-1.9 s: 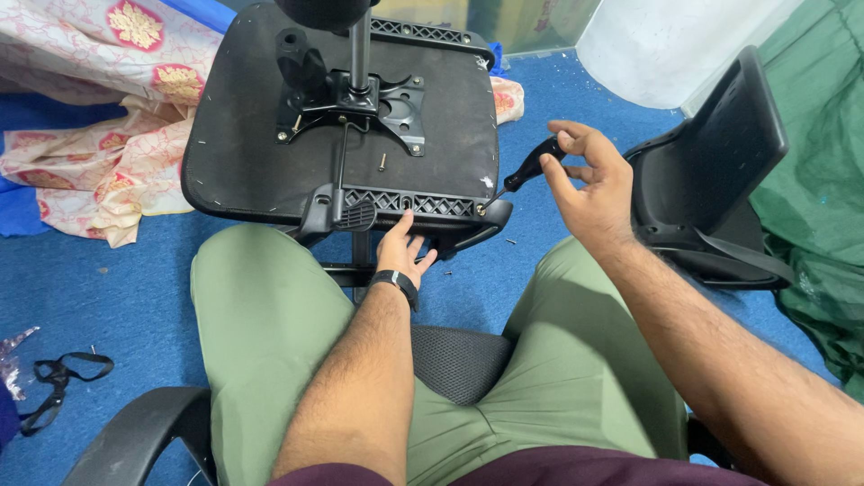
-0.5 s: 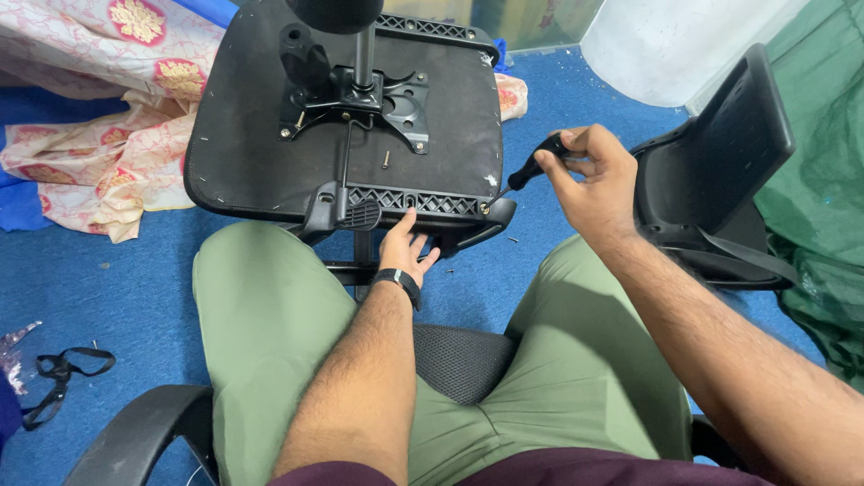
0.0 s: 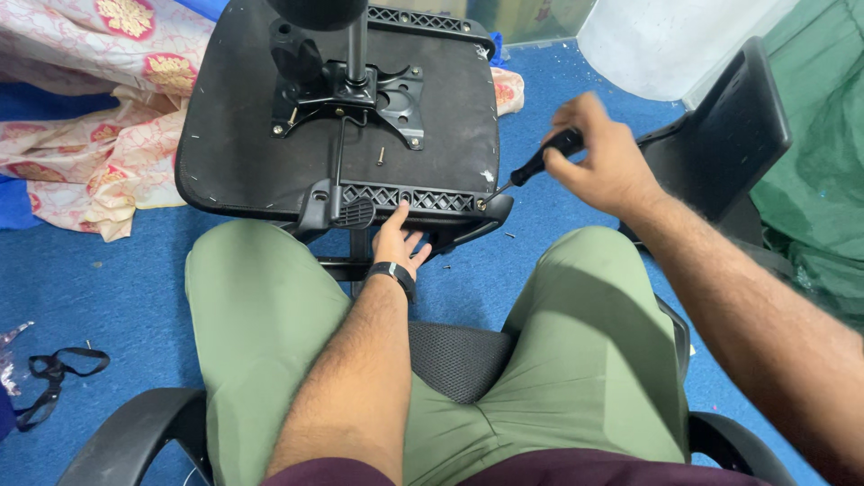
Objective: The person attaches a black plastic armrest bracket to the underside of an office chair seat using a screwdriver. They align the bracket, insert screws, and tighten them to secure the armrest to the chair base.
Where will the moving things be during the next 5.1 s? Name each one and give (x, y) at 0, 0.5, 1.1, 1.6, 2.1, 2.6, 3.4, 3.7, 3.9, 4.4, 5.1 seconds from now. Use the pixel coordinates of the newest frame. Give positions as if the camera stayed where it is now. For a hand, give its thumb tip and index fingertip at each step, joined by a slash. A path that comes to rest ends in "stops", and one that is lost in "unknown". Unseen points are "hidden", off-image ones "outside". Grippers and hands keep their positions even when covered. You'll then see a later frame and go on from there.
black-handled screwdriver: (531, 167) (533, 184) (529, 187) (524, 168) stops
left hand: (404, 201)/(408, 210) (399, 202)/(394, 206) (389, 202)/(396, 210) (385, 202)/(400, 210) (385, 202)/(400, 212) (360, 211)/(385, 216) (368, 205)/(397, 212) (383, 207)/(367, 213) (373, 210)/(371, 211) (349, 199)/(373, 206) (355, 200)/(365, 206)
right hand: (551, 153)/(564, 119) (538, 183)/(539, 181) (537, 135)/(544, 138) (557, 121)/(574, 125) (545, 146)/(560, 135) (539, 151)/(557, 133) (534, 159)/(555, 137) (532, 160)/(552, 139) (537, 162)/(557, 134) (537, 161)/(561, 135) (533, 161)/(555, 143)

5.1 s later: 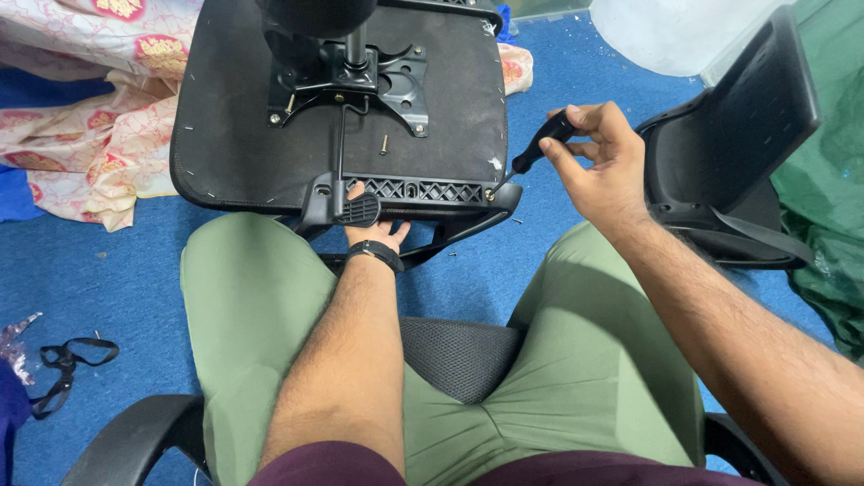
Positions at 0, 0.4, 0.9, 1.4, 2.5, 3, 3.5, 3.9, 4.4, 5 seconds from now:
left hand: (358, 182)/(368, 188) (357, 182)/(369, 186) (360, 183)/(372, 185) (358, 179)/(377, 188) (414, 191)/(406, 196) (415, 189)/(407, 192) (426, 202)/(406, 194) (425, 201)/(403, 195) stops
right hand: (547, 144)/(572, 126) (551, 141)/(577, 129) (550, 150)/(568, 130) (558, 146)/(587, 132) (550, 147)/(566, 120) (540, 140)/(587, 134) (539, 145)/(567, 132) (558, 134)/(590, 130) (557, 135)/(598, 144) (561, 156)/(579, 150)

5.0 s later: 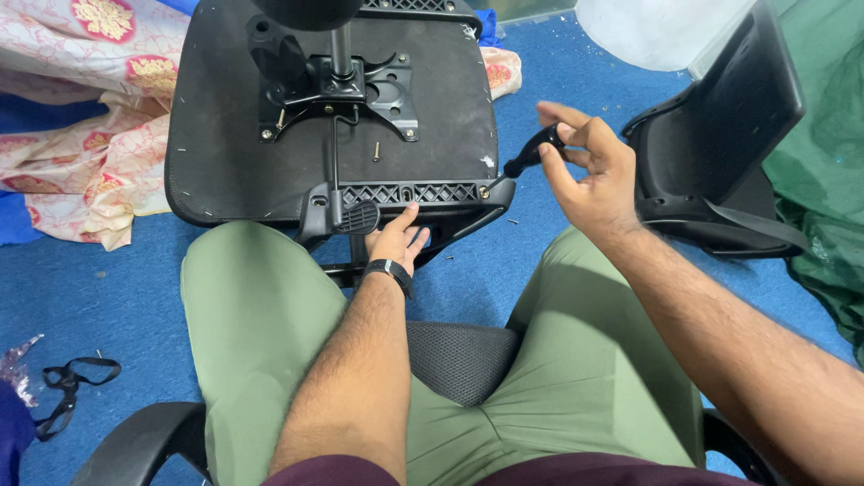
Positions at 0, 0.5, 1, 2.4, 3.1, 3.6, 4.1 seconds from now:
black-handled screwdriver: (522, 161) (523, 158) (530, 161) (559, 205) (526, 193) (529, 180) (540, 150)
black office chair seat: (332, 113) (332, 113) (332, 113) (363, 145) (378, 139) (377, 130) (386, 134)
black plastic armrest with lattice bracket: (406, 198) (407, 198) (406, 198) (421, 225) (424, 229) (415, 223) (427, 224)
brass screw: (483, 192) (486, 192) (485, 193) (491, 215) stops
left hand: (417, 210)/(391, 207) (417, 210)/(393, 206) (418, 210)/(396, 207) (238, 184)/(191, 216) (270, 196)/(256, 233) (259, 179)/(266, 186) (279, 193)/(279, 213)
right hand: (547, 155)/(564, 147) (547, 153)/(571, 145) (540, 143)/(577, 135) (534, 183)/(538, 188) (494, 175)/(493, 182) (497, 156)/(494, 166) (503, 130)/(538, 141)

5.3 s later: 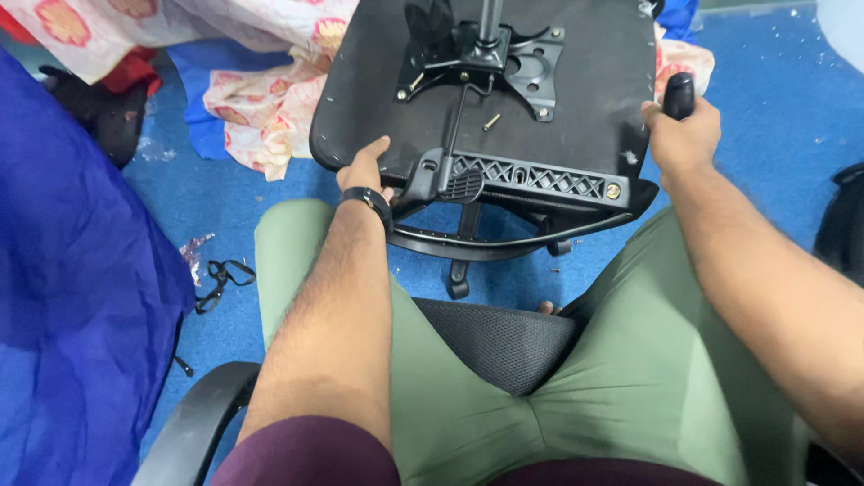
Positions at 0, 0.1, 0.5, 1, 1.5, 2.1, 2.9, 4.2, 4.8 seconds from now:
black-handled screwdriver: (678, 115) (655, 103) (503, 129) (513, 130) (535, 138) (653, 139) (637, 181) (530, 164) (529, 164)
black office chair seat: (486, 84) (485, 85) (403, 111) (403, 111) (403, 111) (424, 91) (424, 86) (339, 100) (339, 100)
black plastic armrest with lattice bracket: (518, 181) (517, 183) (473, 194) (473, 194) (473, 194) (488, 180) (490, 176) (460, 180) (464, 179)
brass screw: (491, 121) (491, 121) hidden hidden hidden (616, 130) hidden (483, 167) (483, 161)
left hand: (385, 139)/(364, 164) (389, 146)/(355, 170) (418, 149)/(413, 147) (434, 159)/(424, 149) (424, 141)/(421, 142) (411, 154)/(374, 157) (406, 152)/(387, 158) (464, 171)/(468, 146) (465, 174)/(471, 147)
right hand: (646, 108)/(657, 108) (632, 97)/(653, 82) (482, 142)/(479, 121) (518, 133)/(497, 123) (537, 146)/(527, 136) (619, 132)/(622, 126) (614, 158)/(620, 152) (494, 162)/(495, 162) (492, 160)/(501, 165)

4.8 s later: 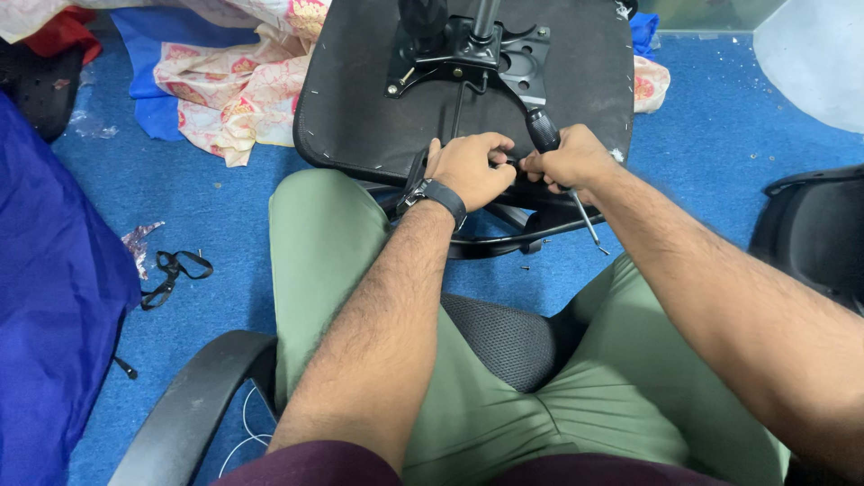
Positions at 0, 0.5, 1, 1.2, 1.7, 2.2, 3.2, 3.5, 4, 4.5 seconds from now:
black-handled screwdriver: (560, 169) (558, 153) (596, 125) (603, 95) (571, 111) (568, 113) (552, 112) stops
left hand: (506, 173)/(509, 148) (518, 184)/(509, 159) (514, 201)/(506, 183) (508, 195)/(509, 180) (506, 186)/(513, 177) (506, 199)/(512, 181) (499, 177)/(509, 172) stops
right hand: (524, 163)/(532, 169) (523, 165)/(547, 169) (592, 112)/(618, 56) (613, 78)/(666, 15) (574, 101)/(614, 48) (570, 103)/(611, 38) (569, 89)/(586, 39) (565, 95)/(594, 50) (567, 111)/(587, 71) (570, 99)/(597, 66)

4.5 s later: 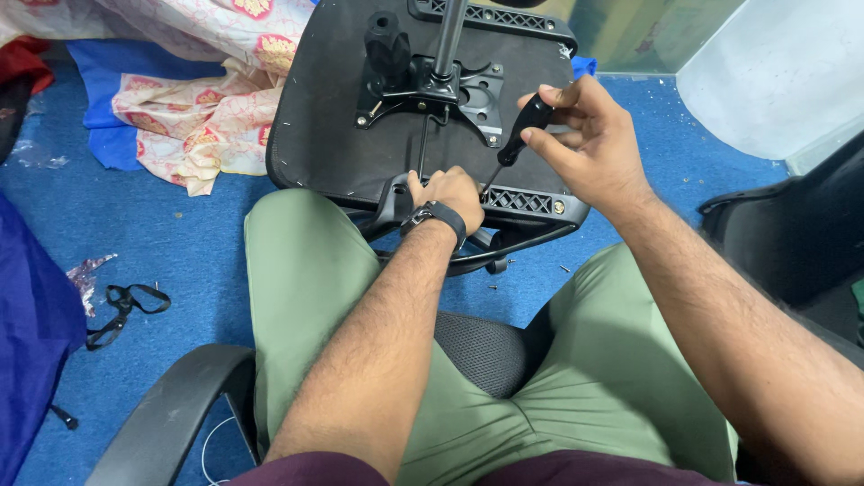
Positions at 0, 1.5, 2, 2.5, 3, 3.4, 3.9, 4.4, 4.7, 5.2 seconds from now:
right hand: (528, 137)/(551, 109) (523, 139)/(539, 116) (512, 137)/(537, 119) (514, 128)/(545, 112) (518, 139)/(540, 122) (513, 136)/(534, 126) (508, 133)/(544, 116) (497, 128)/(527, 117) (504, 132)/(533, 119) (504, 130)/(530, 118)

